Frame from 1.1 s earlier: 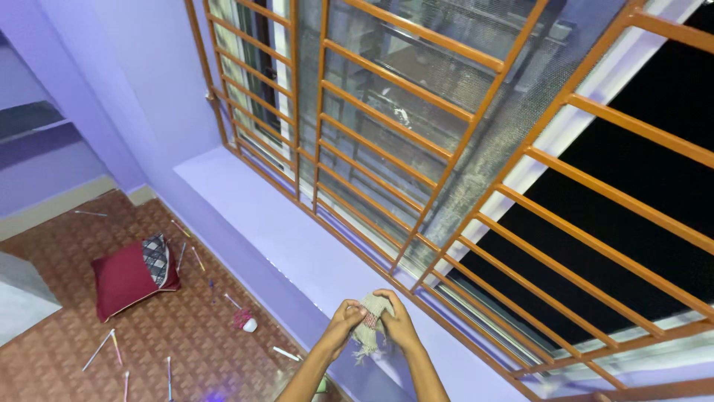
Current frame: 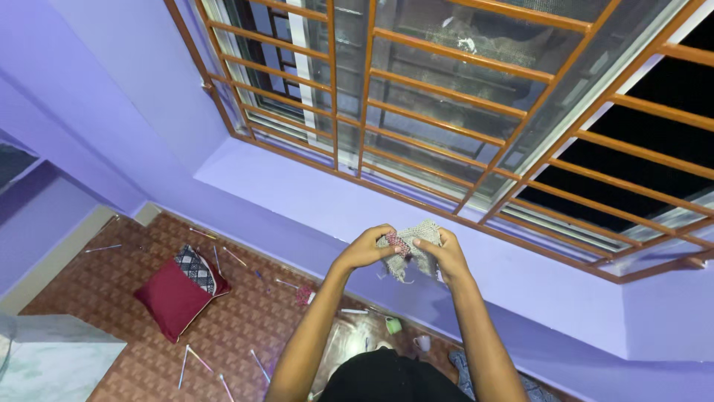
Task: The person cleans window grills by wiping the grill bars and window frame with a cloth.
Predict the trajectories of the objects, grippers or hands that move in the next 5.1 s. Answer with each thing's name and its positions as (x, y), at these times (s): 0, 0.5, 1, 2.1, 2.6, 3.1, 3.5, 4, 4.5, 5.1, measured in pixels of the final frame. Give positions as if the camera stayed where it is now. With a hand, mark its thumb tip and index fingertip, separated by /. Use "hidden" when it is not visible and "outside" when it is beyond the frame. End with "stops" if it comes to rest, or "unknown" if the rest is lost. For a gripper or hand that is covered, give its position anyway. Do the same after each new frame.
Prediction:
beige woven cloth with red stripe: (409, 248) (416, 190) (409, 140) (402, 96) (360, 80) (418, 92) (402, 91) (415, 96) (440, 96) (386, 89)
left hand: (401, 253)/(399, 247) (402, 182)/(400, 176) (398, 122)/(395, 115) (397, 103)/(401, 88) (354, 84)/(361, 65) (413, 102)/(421, 80) (393, 98)/(403, 78) (412, 99)/(414, 87) (433, 104)/(443, 82) (382, 95)/(388, 71)
right hand: (416, 246)/(417, 237) (421, 198)/(424, 183) (418, 136)/(421, 130) (399, 98)/(407, 85) (363, 85)/(367, 63) (417, 100)/(422, 78) (400, 96)/(408, 73) (421, 106)/(423, 83) (439, 107)/(451, 82) (393, 100)/(397, 71)

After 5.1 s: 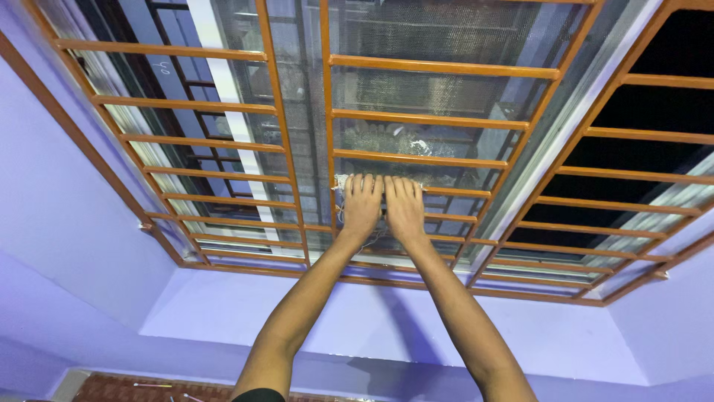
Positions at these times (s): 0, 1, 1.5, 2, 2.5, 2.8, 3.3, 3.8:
beige woven cloth with red stripe: (380, 193) (365, 192) (430, 197) (364, 202) (363, 222) (375, 218) (366, 217) (375, 216)
left hand: (376, 199)/(378, 177) (357, 198)/(362, 177) (421, 202)/(430, 180) (362, 221)/(368, 203) (351, 224)/(360, 203) (367, 223)/(373, 210) (355, 232)/(362, 207) (372, 223)/(371, 204)
right hand: (389, 202)/(388, 176) (375, 202)/(370, 176) (438, 209)/(438, 180) (379, 225)/(375, 202) (372, 229)/(367, 205) (383, 226)/(382, 202) (373, 223)/(370, 203) (376, 223)/(379, 200)

